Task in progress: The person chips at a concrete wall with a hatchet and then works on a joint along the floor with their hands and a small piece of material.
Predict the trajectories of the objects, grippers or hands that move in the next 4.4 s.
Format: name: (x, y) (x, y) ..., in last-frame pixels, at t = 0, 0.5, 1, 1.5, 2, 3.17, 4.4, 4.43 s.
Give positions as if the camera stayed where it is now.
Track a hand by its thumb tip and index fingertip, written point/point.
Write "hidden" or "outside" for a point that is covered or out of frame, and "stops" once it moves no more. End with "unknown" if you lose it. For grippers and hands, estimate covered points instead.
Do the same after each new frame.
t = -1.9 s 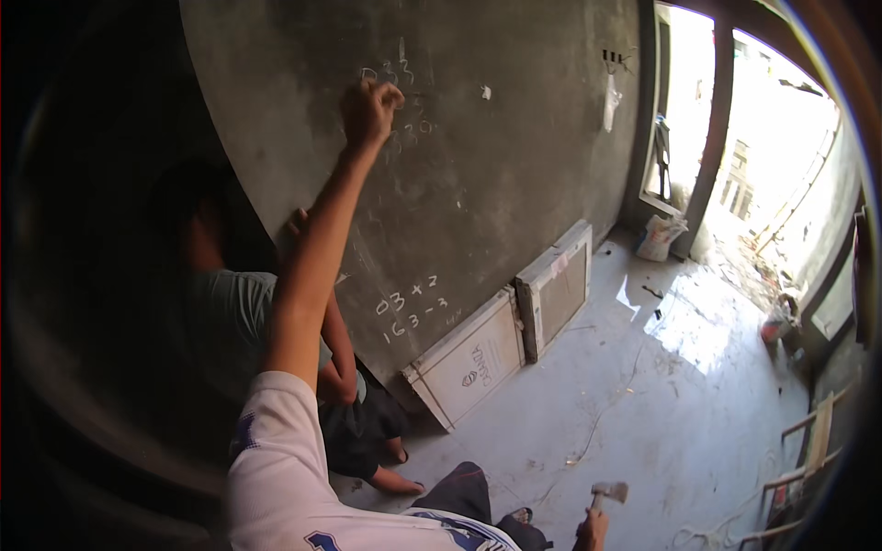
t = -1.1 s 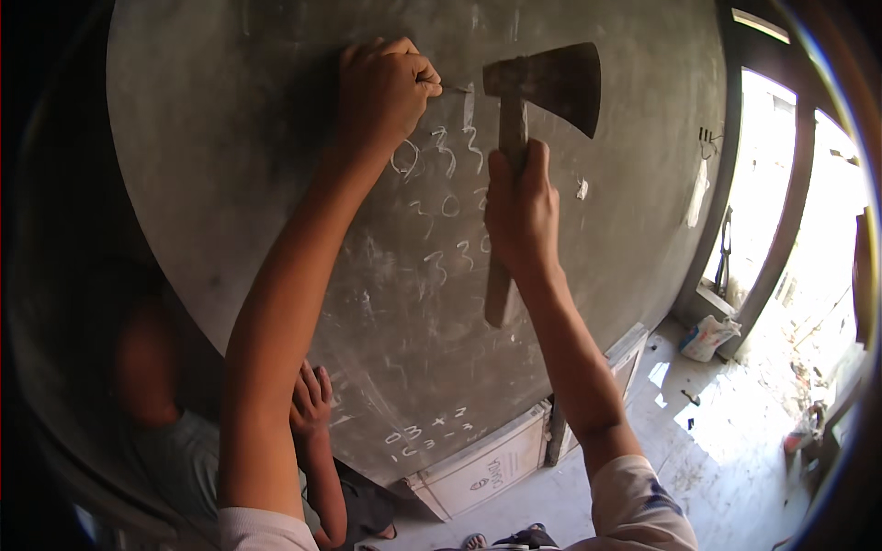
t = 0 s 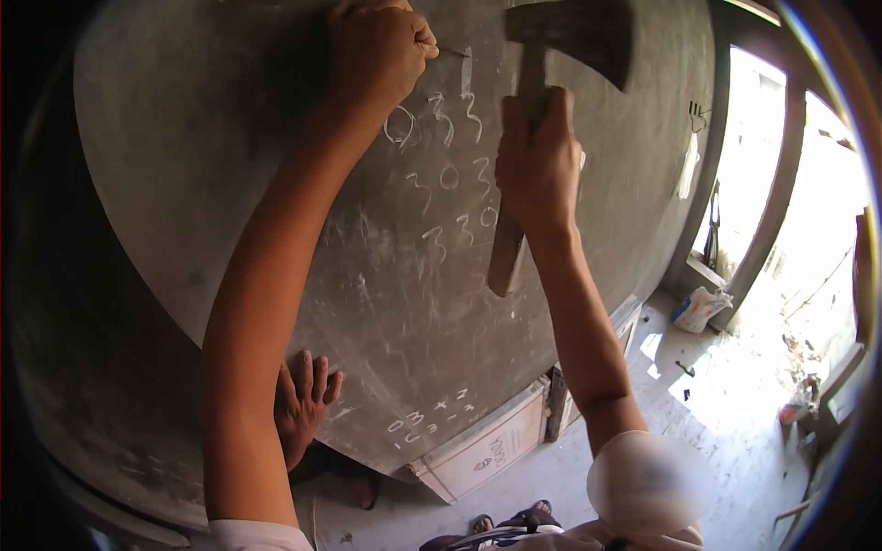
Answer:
hatchet with wooden handle: (532, 76) (515, 67) (497, 83) (491, 87) (493, 85) (482, 82) (543, 68) (523, 68)
left hand: (435, 45)/(422, 42) (437, 40)/(426, 41) (430, 37)/(424, 44) (432, 37)/(426, 46) (433, 37)/(427, 44) (430, 38)/(431, 31) (424, 28)/(422, 30) (425, 27)/(422, 29)
right hand: (498, 101)/(523, 105) (498, 100)/(519, 106) (497, 105)/(520, 108) (488, 111)/(511, 113) (485, 110)/(509, 113) (464, 109)/(484, 112) (494, 92)/(514, 102) (487, 92)/(508, 102)

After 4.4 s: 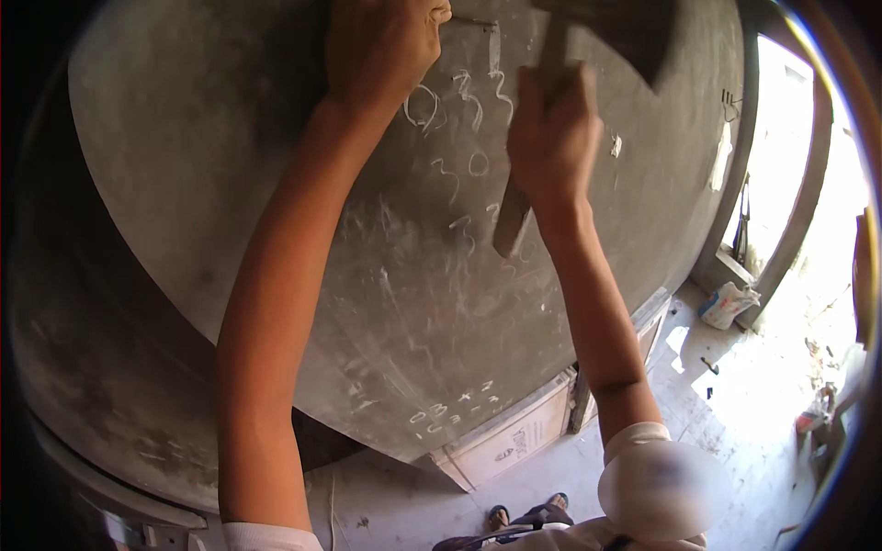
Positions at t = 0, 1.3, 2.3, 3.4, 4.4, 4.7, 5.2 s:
hatchet with wooden handle: (555, 48) (560, 49) (556, 26) (526, 44) (640, 281) (687, 511) outside
long metal nail: (470, 21) (470, 13) (471, 8) (471, 20) (534, 59) (752, 410) (657, 549)
left hand: (445, 4)/(442, 6) (448, 9)/(449, 9) outside (440, 16)/(442, 9) (519, 68)/(506, 74) (746, 428)/(749, 428) (654, 547)/(644, 548)
right hand: (517, 75)/(540, 85) (525, 81)/(543, 96) (526, 58)/(543, 71) (514, 77)/(536, 82) (620, 308)/(629, 310) (667, 521)/(669, 527) outside

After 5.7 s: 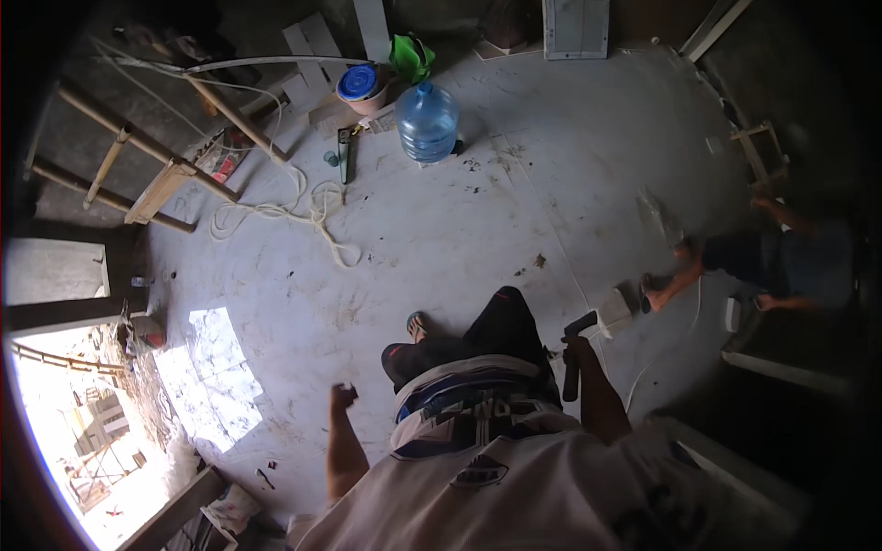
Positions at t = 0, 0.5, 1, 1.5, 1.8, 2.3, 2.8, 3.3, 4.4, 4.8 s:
hatchet with wooden handle: (572, 335) (606, 259) (576, 74) (506, 46) (468, 62) (457, 73) stops
left hand: (355, 393)/(348, 380) (404, 155)/(401, 149) (463, 56)/(451, 57) (456, 45)/(455, 49) (448, 56)/(445, 55) (470, 50)/(467, 48) (471, 48)/(471, 50) (453, 46)/(455, 47) stops
right hand: (561, 338)/(563, 342) (592, 265)/(594, 265) (569, 75)/(574, 84) (514, 47)/(517, 46) (478, 65)/(478, 64) (464, 76)/(462, 73) stops

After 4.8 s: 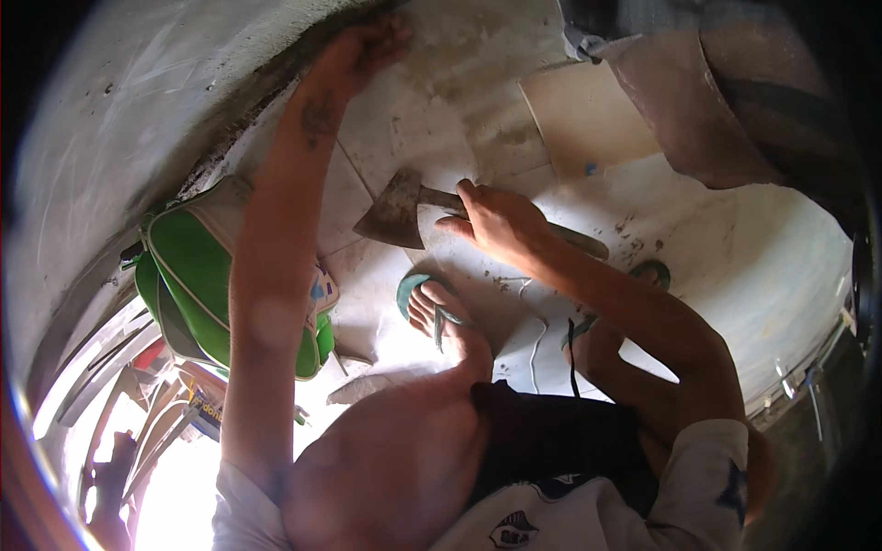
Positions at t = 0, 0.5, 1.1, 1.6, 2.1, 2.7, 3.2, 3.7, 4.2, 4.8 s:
hatchet with wooden handle: (438, 198) (442, 91) (579, 94) (687, 156) (607, 229) (440, 35) (446, 21) (452, 21) (454, 22) (446, 12)
brown and black backpack: (724, 90) (724, 90) hidden hidden (817, 109) stops
left hand: (386, 22)/(397, 19) (402, 18)/(415, 13) (392, 35)/(406, 28) (409, 24)/(422, 22) (400, 22)/(410, 18) (407, 15)/(415, 7) (411, 15)/(418, 5) (412, 12)/(414, 3) (415, 14)/(417, 7) (410, 9)/(407, 1)
right hand: (452, 220)/(470, 199) (460, 107)/(483, 78) (629, 129)/(609, 51) (721, 172)/(705, 146) (623, 264)/(635, 200) (459, 52)/(481, 15) (471, 42)/(493, 9) (475, 38)/(498, 8) (473, 31)/(495, 3) (466, 21)/outside

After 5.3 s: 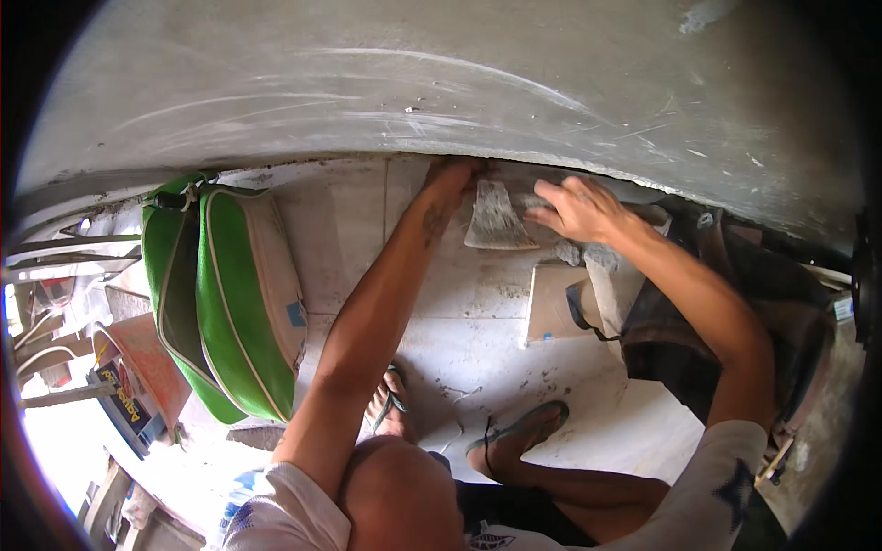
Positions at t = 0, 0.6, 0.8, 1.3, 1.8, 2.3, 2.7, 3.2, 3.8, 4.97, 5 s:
hatchet with wooden handle: (521, 200) (534, 233) (534, 234) (522, 203) (515, 209) (516, 207) (522, 192) (522, 199) (523, 191) (502, 235) (496, 246)
right hand: (531, 213)/(554, 202) (538, 248)/(561, 234) (539, 250)/(561, 238) (527, 215)/(555, 204) (523, 218)/(546, 199) (524, 217)/(546, 198) (532, 208)/(556, 195) (525, 208)/(550, 197) (529, 209)/(551, 197) (526, 239)/(541, 214) (520, 256)/(530, 224)

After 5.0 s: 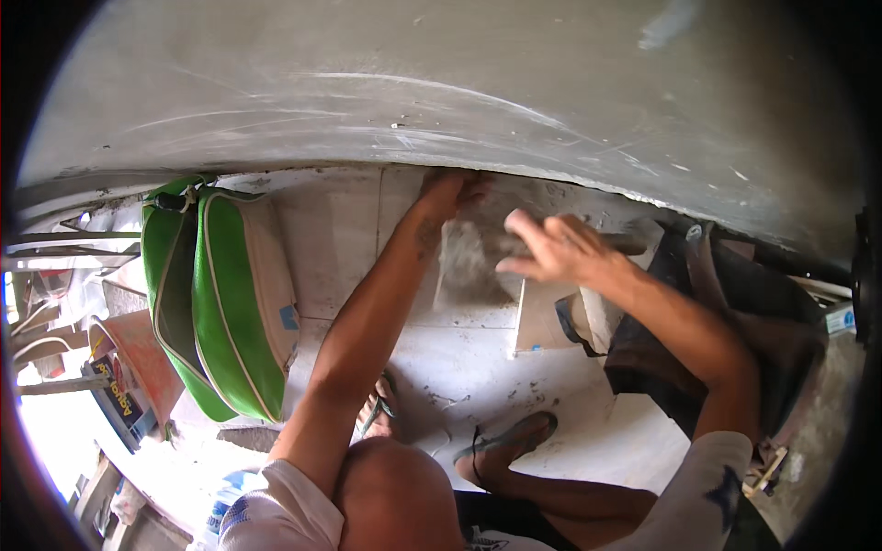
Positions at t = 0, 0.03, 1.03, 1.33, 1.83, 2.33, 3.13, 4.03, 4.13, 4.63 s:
hatchet with wooden handle: (493, 245) (487, 255) (517, 218) (520, 196) (535, 268) (525, 203) (519, 200) (531, 208) (517, 196) (517, 194)
left hand: (472, 161)/(479, 159) (472, 164)/(480, 162) (485, 170)/(464, 169) (478, 168)/(455, 169) (481, 171)/(454, 173) (476, 170)/(452, 180) stops
right hand: (516, 249)/(532, 224) (510, 266)/(521, 235) (522, 231)/(546, 218) (529, 208)/(550, 196) (583, 269)/(584, 243) (554, 224)/(573, 199) (547, 221)/(563, 197) (553, 219)/(568, 198) (549, 217)/(564, 196) (549, 217)/(563, 191)

